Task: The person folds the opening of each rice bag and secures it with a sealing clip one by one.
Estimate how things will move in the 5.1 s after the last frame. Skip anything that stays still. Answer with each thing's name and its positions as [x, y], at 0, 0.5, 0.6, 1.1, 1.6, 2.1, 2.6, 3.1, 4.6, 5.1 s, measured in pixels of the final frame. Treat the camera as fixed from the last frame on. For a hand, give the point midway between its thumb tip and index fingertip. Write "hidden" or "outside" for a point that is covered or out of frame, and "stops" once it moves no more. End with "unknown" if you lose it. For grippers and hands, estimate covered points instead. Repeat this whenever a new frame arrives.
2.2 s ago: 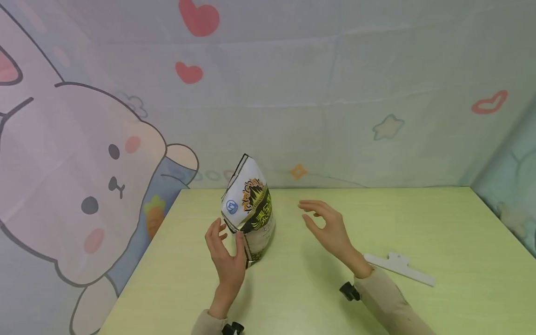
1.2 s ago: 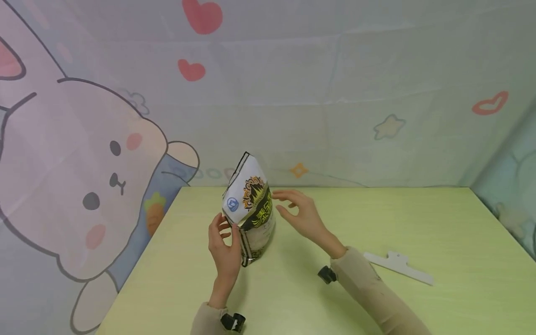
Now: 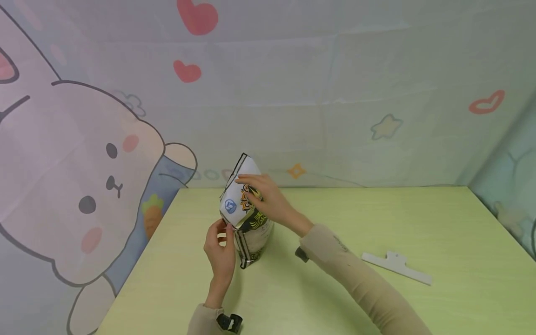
right hand: [241, 186] [234, 183] [234, 185] [231, 187] [229, 190] [228, 196] [228, 199] [235, 191] stops

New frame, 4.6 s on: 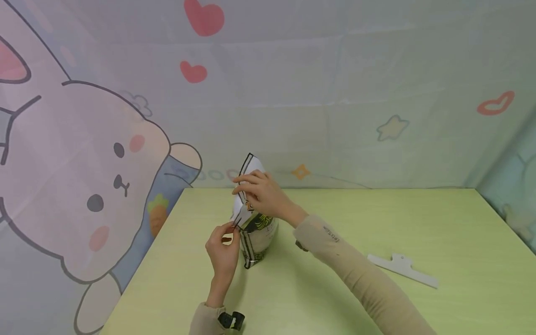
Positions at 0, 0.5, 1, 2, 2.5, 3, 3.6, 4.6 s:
left hand: [236, 222] [236, 222] [237, 213] [240, 210] [239, 211] stops

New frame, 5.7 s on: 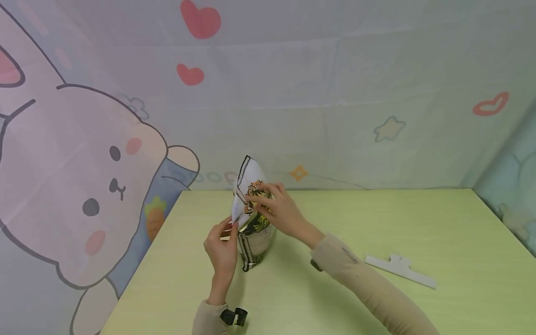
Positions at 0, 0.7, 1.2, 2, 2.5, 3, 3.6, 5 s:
right hand: [250, 201] [265, 206] [269, 211] [279, 221] [291, 226] [302, 228] [320, 229] [362, 233]

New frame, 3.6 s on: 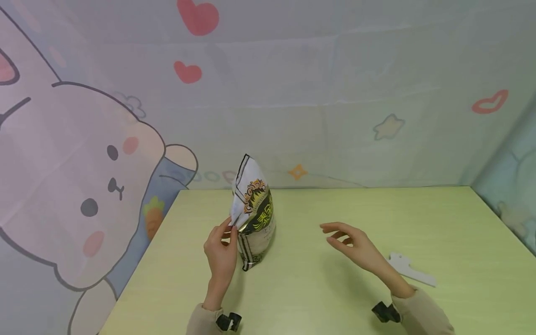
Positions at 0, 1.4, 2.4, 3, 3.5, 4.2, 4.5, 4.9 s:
right hand: [320, 228] [361, 231] [377, 239] [379, 249] [380, 253] stops

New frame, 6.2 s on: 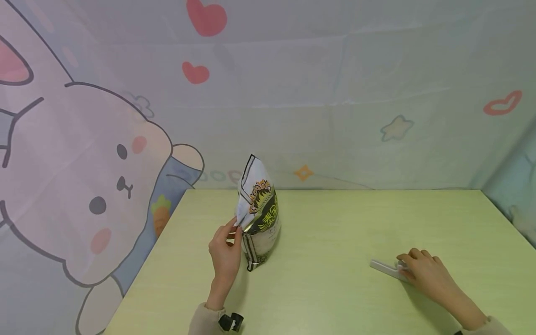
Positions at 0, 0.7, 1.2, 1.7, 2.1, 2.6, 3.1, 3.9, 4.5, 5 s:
white sealing clip: [405, 272] [404, 272] [403, 264] [399, 257] [394, 251] [388, 245] [379, 239] [363, 222] [348, 208] [333, 196]
right hand: [388, 260] [387, 261] [385, 254] [381, 248] [376, 242] [371, 233] [363, 230] [350, 217] [335, 205] [322, 195]

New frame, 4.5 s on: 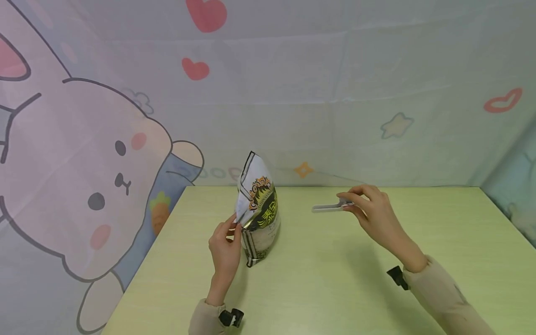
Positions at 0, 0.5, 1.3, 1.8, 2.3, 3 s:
white sealing clip: [348, 205] [332, 192] [310, 177] [297, 167] [286, 161] hidden
right hand: [335, 202] [322, 191] [301, 177] [289, 171] [280, 163] unknown

